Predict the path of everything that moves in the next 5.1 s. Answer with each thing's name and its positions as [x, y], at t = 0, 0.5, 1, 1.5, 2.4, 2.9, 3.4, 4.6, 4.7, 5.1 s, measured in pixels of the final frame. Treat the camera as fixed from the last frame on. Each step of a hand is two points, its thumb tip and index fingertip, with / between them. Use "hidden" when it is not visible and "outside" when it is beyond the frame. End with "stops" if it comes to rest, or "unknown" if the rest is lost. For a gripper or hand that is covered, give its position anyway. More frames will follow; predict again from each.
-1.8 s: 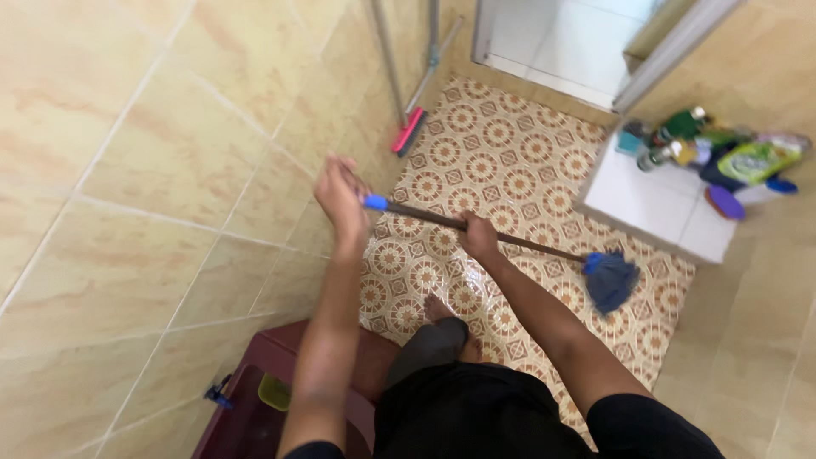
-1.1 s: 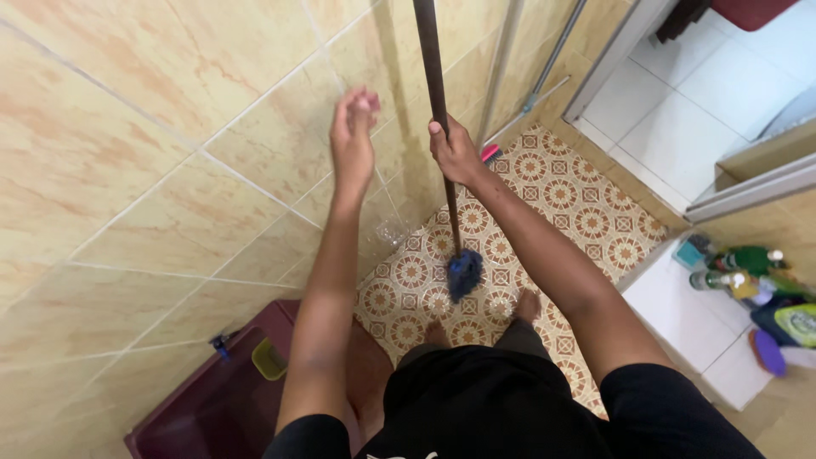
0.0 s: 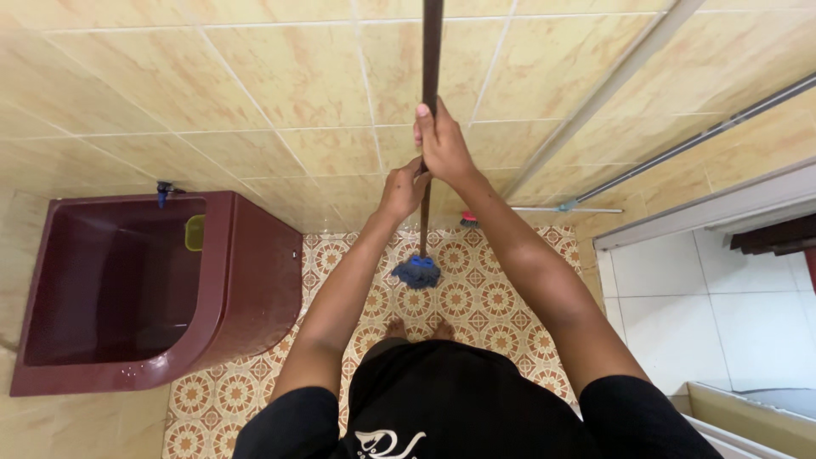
blue mop with dark brown handle: [417, 270] [411, 262] [424, 251] [420, 263] stops
pink floor brush with cream handle: [469, 218] [469, 218] [469, 218] [469, 218] [518, 211] [502, 269] [541, 348] outside outside outside
left hand: [428, 171]/[429, 158] [433, 166]/[434, 158] [439, 197]/[425, 197] [576, 101]/[574, 80] [666, 70]/[651, 62] [678, 141]/[694, 105] [609, 225]/[591, 244] [535, 314]/[510, 319] [544, 309]/[519, 311] [522, 384]/[508, 385]
right hand: [421, 105]/[417, 111] [423, 95]/[421, 103] [495, 146]/[506, 137] [553, 155]/[578, 138] [566, 140]/[577, 146] [540, 230]/[549, 236] [529, 304]/[540, 306] [486, 356]/[496, 367] [494, 358]/[503, 367] [492, 422]/[504, 440]

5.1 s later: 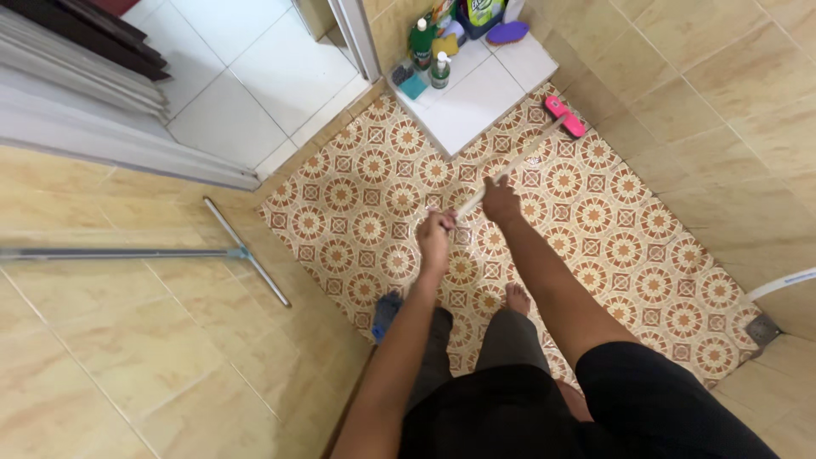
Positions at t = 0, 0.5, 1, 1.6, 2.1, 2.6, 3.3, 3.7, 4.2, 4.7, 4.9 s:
pink floor brush with cream handle: [564, 116] [479, 193] [605, 185] [559, 159] [681, 219] [659, 158] [707, 212] [681, 128] [715, 141] [749, 227] [729, 175]
left hand: [439, 213]/[449, 226] [229, 184]/[253, 208] [422, 167]/[437, 186] outside/[440, 3] [588, 86]/[589, 108] outside [643, 45]/[649, 52] outside outside [755, 37]/[732, 62] outside
right hand: [483, 196]/[488, 175] [349, 209]/[355, 208] [480, 196]/[492, 178] [465, 92]/[471, 96] [587, 158]/[594, 156] [590, 62]/[589, 73] [635, 123]/[642, 131] [641, 17]/[639, 24] [682, 44]/[689, 43] [693, 134]/[698, 136] [713, 63]/[716, 66]

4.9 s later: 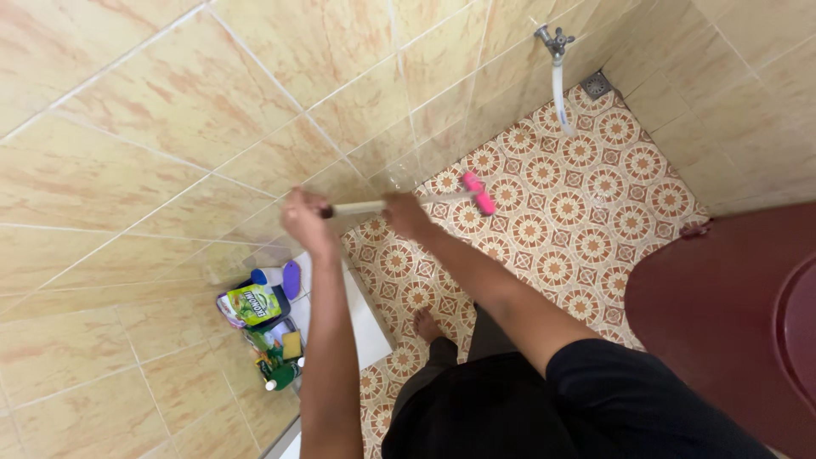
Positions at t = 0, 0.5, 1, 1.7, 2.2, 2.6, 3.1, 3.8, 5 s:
pink floor brush with cream handle: [478, 194] [525, 153] [618, 104] [568, 111] [636, 78] [595, 75] [678, 132] [635, 189] [728, 303]
left hand: [293, 188]/[313, 201] [366, 151]/[379, 166] [483, 128]/[495, 144] [429, 97]/[441, 120] [507, 76]/[514, 97] outside [553, 58]/[545, 77] outside [681, 115]/[664, 131]
right hand: [382, 213]/[384, 208] [432, 181]/[434, 174] [521, 155]/[526, 137] [475, 141]/[479, 137] [535, 121]/[539, 116] [519, 66]/[526, 64] [571, 125]/[578, 121] [579, 98]/[582, 101] [633, 210]/[638, 212]

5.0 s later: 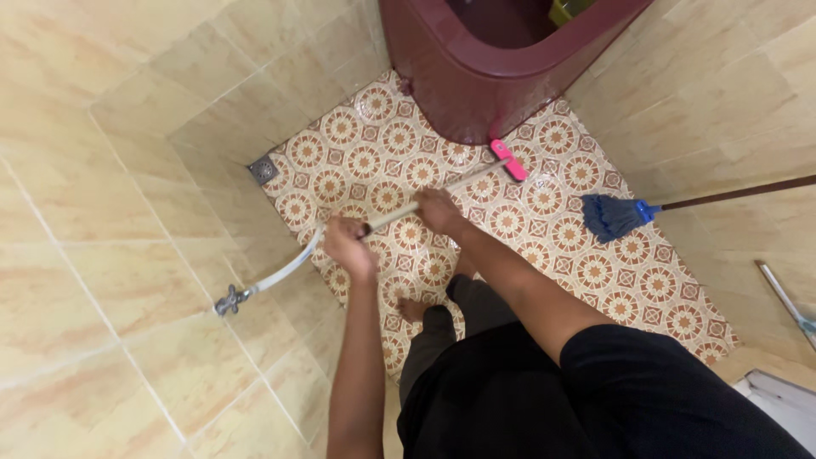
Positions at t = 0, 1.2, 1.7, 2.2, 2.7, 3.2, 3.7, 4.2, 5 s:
pink floor brush with cream handle: [507, 159] [591, 169] [637, 187] [531, 211] [592, 326] [578, 335] [614, 396] [640, 435] [645, 416]
left hand: [333, 218]/[349, 235] [413, 87]/[426, 105] [479, 138]/[479, 156] outside/[395, 23] [488, 164]/[478, 185] [510, 126]/[500, 147] [562, 194]/[551, 218] [551, 261]/[548, 276] [559, 223]/[561, 250]
right hand: [414, 214]/[414, 206] [471, 161]/[475, 158] [521, 179]/[530, 169] [437, 131]/[445, 131] [500, 251]/[518, 255] [501, 229]/[509, 228] [544, 284]/[541, 285] [545, 322]/[548, 322] [554, 297]/[554, 298]

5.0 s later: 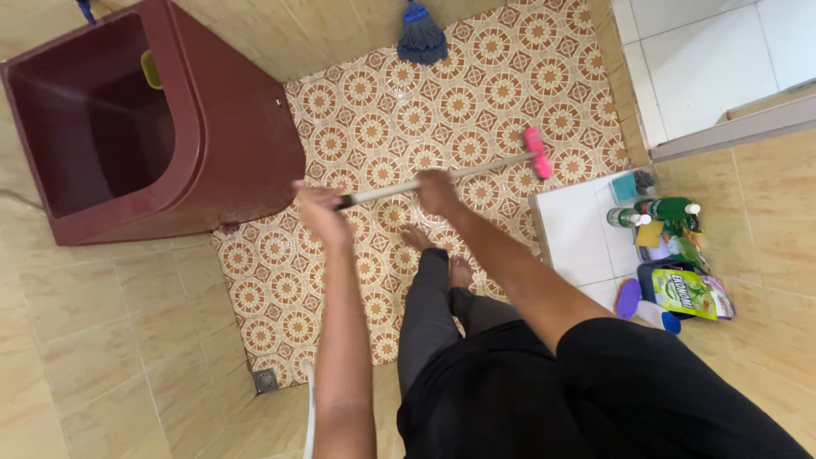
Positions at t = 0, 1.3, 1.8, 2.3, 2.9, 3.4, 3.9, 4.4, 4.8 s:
pink floor brush with cream handle: [537, 153] [463, 68] [591, 24] outside outside outside outside outside outside
left hand: [297, 191]/[322, 198] [181, 54]/[207, 70] [395, 72]/[408, 85] outside outside outside outside outside outside
right hand: [415, 188]/[417, 188] [329, 107]/[336, 104] [466, 95]/[478, 83] [354, 34]/[361, 35] [455, 39]/[459, 34] outside outside outside outside

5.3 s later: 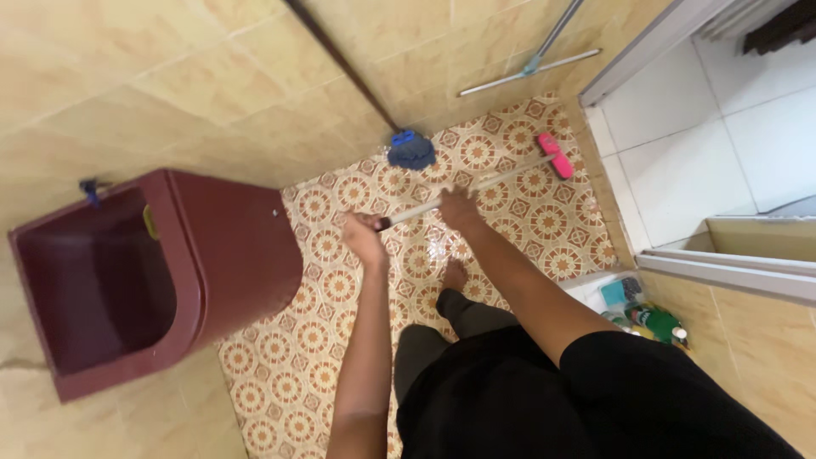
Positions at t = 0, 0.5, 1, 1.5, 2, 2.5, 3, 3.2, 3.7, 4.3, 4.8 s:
pink floor brush with cream handle: [555, 156] [471, 248] [523, 211] [521, 170] [511, 188] [511, 233] [413, 272] [444, 341] [439, 370] [445, 384] [478, 396]
left hand: [344, 211]/[363, 225] [264, 342]/[287, 355] [315, 264]/[337, 279] [294, 144]/[314, 165] [343, 78]/[351, 104] [369, 89]/[368, 113] [365, 33]/[352, 62] [402, 130]/[395, 152] [360, 165]/[353, 186] [369, 194]/[364, 221] [441, 225]/[423, 237]
right hand: [436, 203]/[442, 193] [374, 290]/[378, 276] [414, 242]/[415, 228] [403, 178]/[410, 175] [417, 157]/[423, 153] [423, 173]/[429, 176] [383, 162]/[392, 169] [412, 227]/[420, 232] [396, 250]/[400, 252] [401, 267]/[404, 272] [449, 283]/[456, 285]

